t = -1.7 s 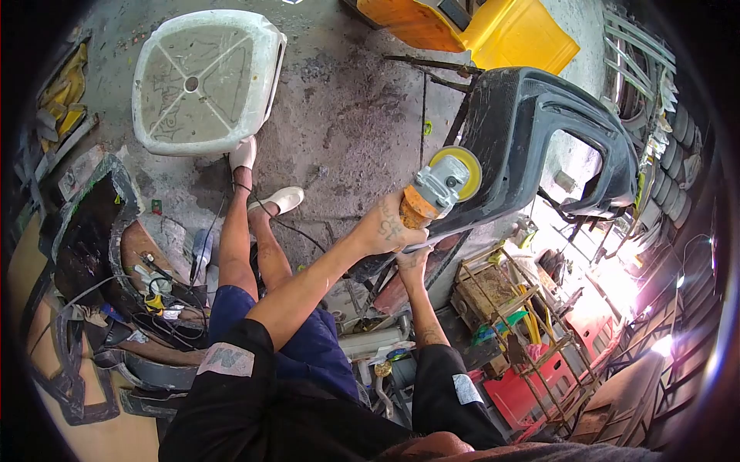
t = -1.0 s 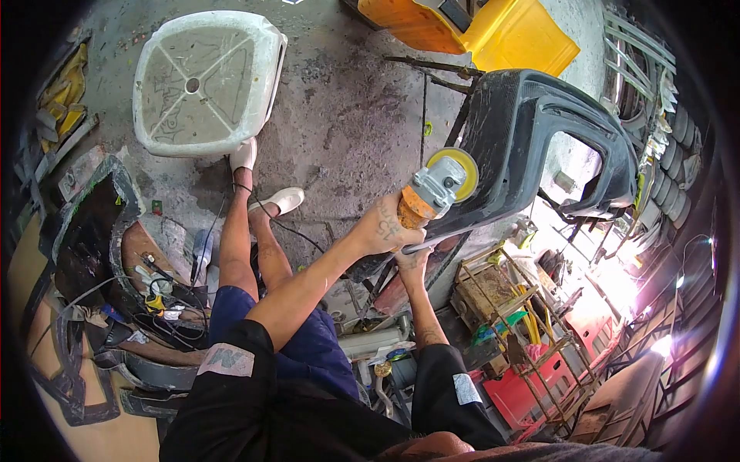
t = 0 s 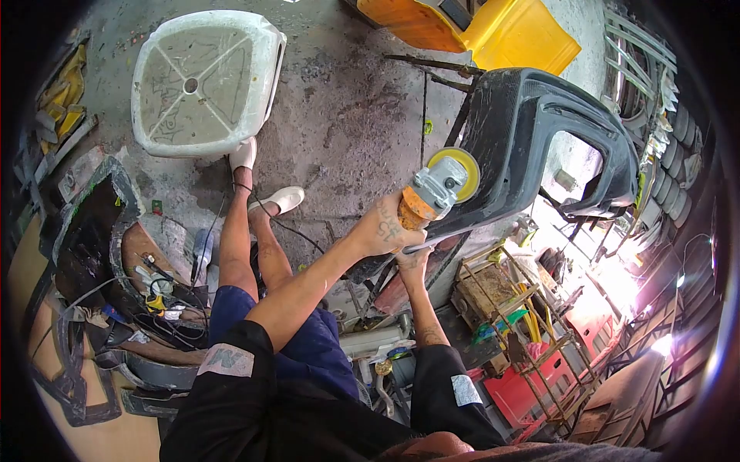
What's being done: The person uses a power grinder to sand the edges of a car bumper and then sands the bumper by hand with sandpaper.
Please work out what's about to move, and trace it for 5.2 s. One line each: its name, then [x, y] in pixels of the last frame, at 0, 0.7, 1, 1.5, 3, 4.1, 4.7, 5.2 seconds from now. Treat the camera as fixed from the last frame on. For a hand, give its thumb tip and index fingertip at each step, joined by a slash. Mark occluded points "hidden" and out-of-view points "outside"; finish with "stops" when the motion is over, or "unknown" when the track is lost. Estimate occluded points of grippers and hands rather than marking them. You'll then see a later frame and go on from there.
orange and silver angle grinder with yellow disc: [432, 192] [433, 195] [433, 194] [433, 194] [432, 195] [432, 193] [425, 175] [429, 162]
left hand: [420, 234]/[421, 209] [421, 235]/[421, 211] [421, 235]/[423, 208] [421, 235]/[421, 209] [420, 236]/[423, 209] [420, 234]/[419, 209] [416, 217]/[414, 194] [420, 205]/[419, 180]

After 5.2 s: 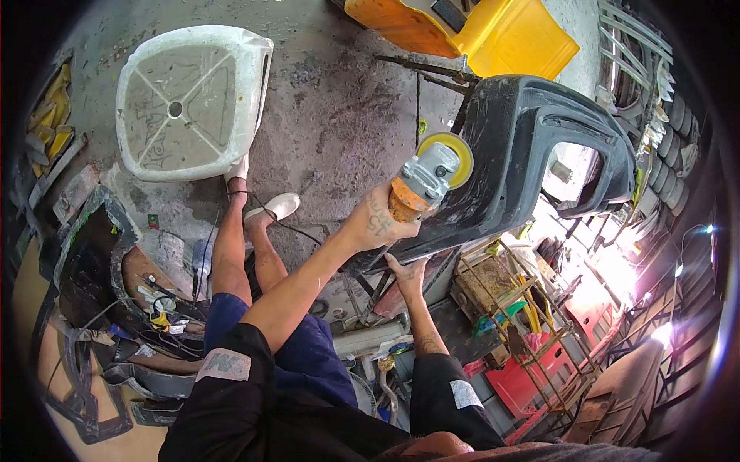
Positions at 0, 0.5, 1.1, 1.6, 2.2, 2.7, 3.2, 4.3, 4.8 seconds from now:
orange and silver angle grinder with yellow disc: [423, 181] [403, 170] [333, 172] [321, 174] [362, 179] [433, 187] [437, 180] [446, 181] [387, 167]
left hand: [415, 227]/[414, 200] [398, 212]/[396, 189] [337, 203]/[332, 186] [326, 207]/[322, 191] [360, 218]/[359, 191] [418, 228]/[419, 191] [422, 224]/[422, 187] [428, 220]/[427, 184] [375, 204]/[378, 171]
right hand: [383, 257]/[418, 239] [386, 256]/[418, 240] [441, 277]/[475, 261] [431, 236]/[451, 190] [543, 240]/[552, 223] [491, 225]/[487, 213] [492, 223]/[487, 206] [491, 225]/[489, 207] [497, 227]/[491, 207]

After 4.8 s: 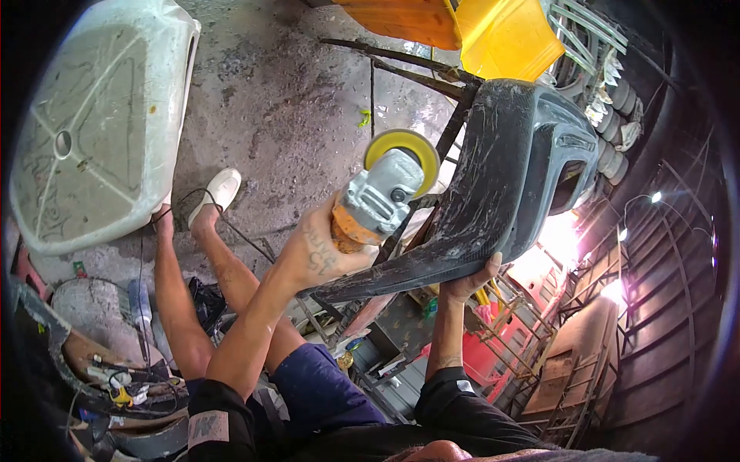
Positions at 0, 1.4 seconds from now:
orange and silver angle grinder with yellow disc: [377, 200] [316, 230]
left hand: [368, 253]/[363, 203] [307, 287]/[302, 240]

